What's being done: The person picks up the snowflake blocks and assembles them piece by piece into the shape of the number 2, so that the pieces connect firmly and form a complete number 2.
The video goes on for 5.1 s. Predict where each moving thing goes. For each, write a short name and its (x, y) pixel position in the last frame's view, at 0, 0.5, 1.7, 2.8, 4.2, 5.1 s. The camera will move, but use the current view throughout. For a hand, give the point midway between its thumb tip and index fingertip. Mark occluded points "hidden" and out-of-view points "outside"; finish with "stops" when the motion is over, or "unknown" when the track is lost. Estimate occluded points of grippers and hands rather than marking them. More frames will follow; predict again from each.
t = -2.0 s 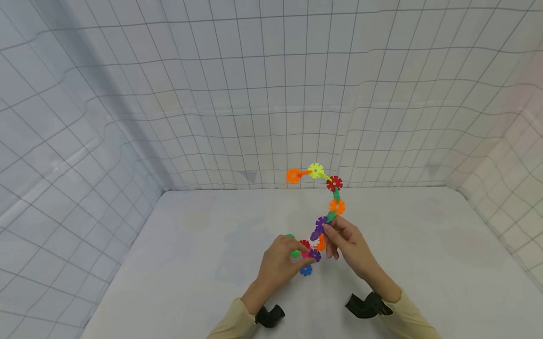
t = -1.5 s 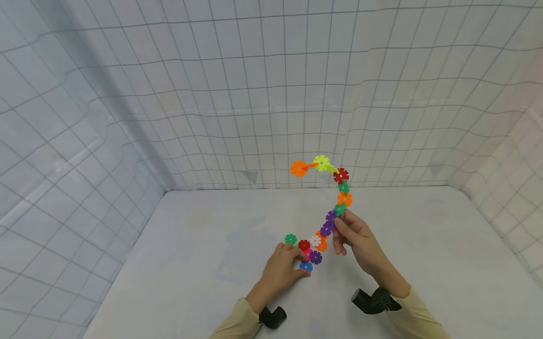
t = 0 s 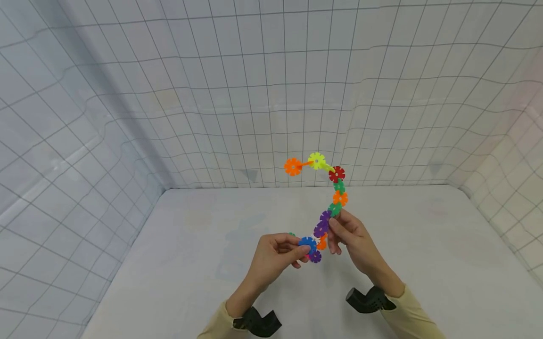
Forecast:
multicolored snowflake block chain: (340, 198) (341, 206) (339, 208) (350, 197) (353, 195) (354, 195)
blue snowflake block: (308, 246) (306, 245) (310, 247) (320, 234) stops
left hand: (299, 248) (297, 248) (298, 249) (308, 258) (304, 250) (303, 248)
right hand: (320, 226) (318, 232) (320, 237) stops

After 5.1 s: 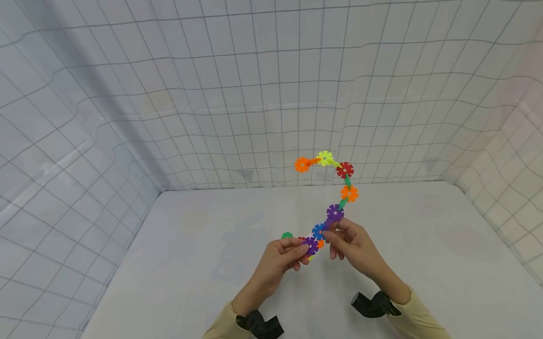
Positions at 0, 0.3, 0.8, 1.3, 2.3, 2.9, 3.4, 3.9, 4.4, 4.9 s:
multicolored snowflake block chain: (350, 193) (349, 195) (348, 197) (349, 200) (345, 196) (349, 199) (349, 205) (368, 196) (365, 198) (358, 201)
purple snowflake block: (310, 246) (310, 241) (308, 243) (310, 249) (312, 247) (312, 244) (303, 242) (304, 235) (307, 237) (310, 241)

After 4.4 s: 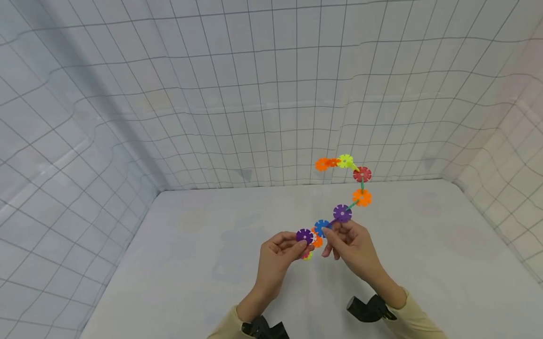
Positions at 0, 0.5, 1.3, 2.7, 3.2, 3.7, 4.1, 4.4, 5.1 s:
multicolored snowflake block chain: (362, 197) (356, 200) (346, 201) (336, 193) (340, 194) (346, 191) (356, 187) (354, 183) (352, 179)
blue snowflake block: (322, 228) (318, 232) (316, 241) (314, 235) (314, 234) (319, 229) (328, 221) (331, 218) (334, 221)
purple snowflake block: (305, 236) (307, 240) (308, 251) (311, 246) (310, 245) (311, 238) (320, 231) (325, 229) (328, 233)
left hand: (295, 240) (299, 246) (302, 253) (303, 253) (299, 249) (290, 241) (273, 229) (279, 235) (274, 240)
right hand: (317, 235) (313, 240) (312, 248) (310, 241) (309, 241) (313, 235) (323, 229) (326, 226) (327, 227)

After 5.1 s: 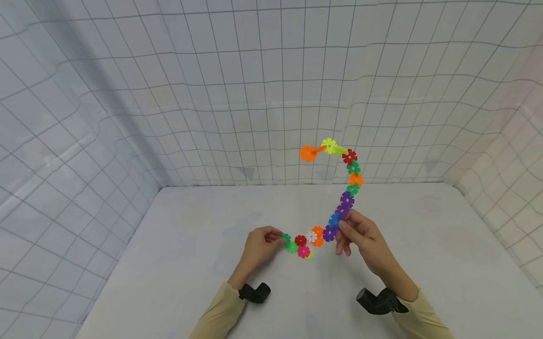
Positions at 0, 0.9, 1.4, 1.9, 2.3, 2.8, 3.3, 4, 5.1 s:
multicolored snowflake block chain: (356, 180) (351, 181) (349, 183) (349, 184) (357, 185) (363, 189) (363, 192) (355, 191) (332, 177)
blue snowflake block: (336, 220) (337, 227) (335, 228) (333, 229) (330, 227) (328, 228) (326, 232) (323, 230) (309, 217)
purple snowflake block: (330, 233) (332, 241) (330, 243) (328, 242) (324, 240) (320, 241) (318, 242) (317, 241) (302, 228)
dark green snowflake block: (285, 237) (315, 260) (317, 259) (317, 256) (314, 251) (311, 248) (310, 250) (311, 247) (297, 238)
left hand: (275, 238) (303, 262) (304, 261) (303, 259) (301, 254) (301, 249) (299, 251) (299, 250) (286, 239)
right hand: (329, 226) (330, 230) (329, 232) (326, 233) (325, 233) (323, 238) (321, 241) (320, 239) (309, 232)

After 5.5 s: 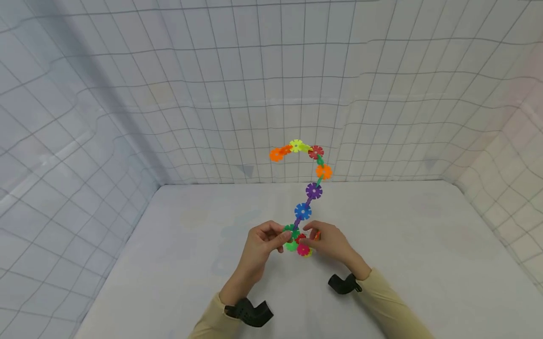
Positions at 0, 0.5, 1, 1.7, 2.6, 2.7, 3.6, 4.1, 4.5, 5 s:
multicolored snowflake block chain: (324, 172) (322, 171) (321, 170) (325, 172) (332, 173) (337, 175) (337, 179) (339, 182) (337, 180) (329, 173)
blue snowflake block: (303, 211) (301, 211) (300, 210) (302, 211) (307, 216) (309, 218) (307, 221) (307, 223) (307, 220) (301, 215)
purple snowflake block: (297, 222) (296, 221) (295, 221) (296, 223) (299, 228) (301, 229) (299, 232) (299, 234) (299, 231) (295, 225)
red snowflake block: (301, 239) (300, 240) (305, 230) (307, 229) (308, 237) (308, 238) (305, 240) (305, 241) (304, 238) (299, 233)
left hand: (281, 234) (279, 233) (279, 233) (279, 234) (282, 240) (283, 241) (282, 243) (282, 244) (283, 242) (278, 236)
right hand: (293, 238) (291, 243) (298, 232) (307, 232) (306, 241) (306, 242) (304, 244) (303, 246) (302, 242) (302, 239)

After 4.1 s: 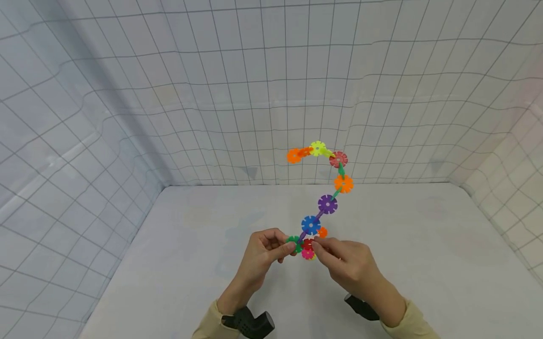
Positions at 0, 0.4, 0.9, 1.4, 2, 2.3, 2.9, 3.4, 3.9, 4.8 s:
multicolored snowflake block chain: (344, 184) (341, 182) (333, 175) (324, 171) (324, 171) (324, 172) (325, 173) (331, 176) (338, 181) (344, 185)
blue snowflake block: (311, 225) (311, 222) (305, 217) (298, 211) (298, 212) (298, 212) (300, 213) (304, 217) (308, 221) (311, 225)
purple snowflake block: (302, 236) (303, 234) (298, 228) (292, 223) (292, 224) (292, 224) (293, 226) (296, 229) (299, 233) (302, 235)
dark green snowflake block: (294, 244) (295, 242) (290, 236) (285, 232) (285, 232) (285, 233) (286, 234) (288, 237) (291, 241) (294, 244)
red snowflake block: (309, 244) (308, 241) (304, 235) (298, 230) (298, 231) (298, 231) (299, 232) (303, 236) (306, 240) (308, 244)
pink snowflake block: (308, 253) (308, 253) (308, 253) (308, 253) (312, 249) (313, 247) (320, 236) (324, 235) (323, 239) (322, 244)
left hand: (285, 247) (286, 244) (282, 239) (276, 234) (275, 235) (275, 235) (276, 236) (279, 239) (282, 242) (285, 244)
right hand: (306, 248) (306, 245) (305, 242) (298, 251) (301, 251) (302, 248) (312, 233) (314, 233) (315, 237) (314, 245)

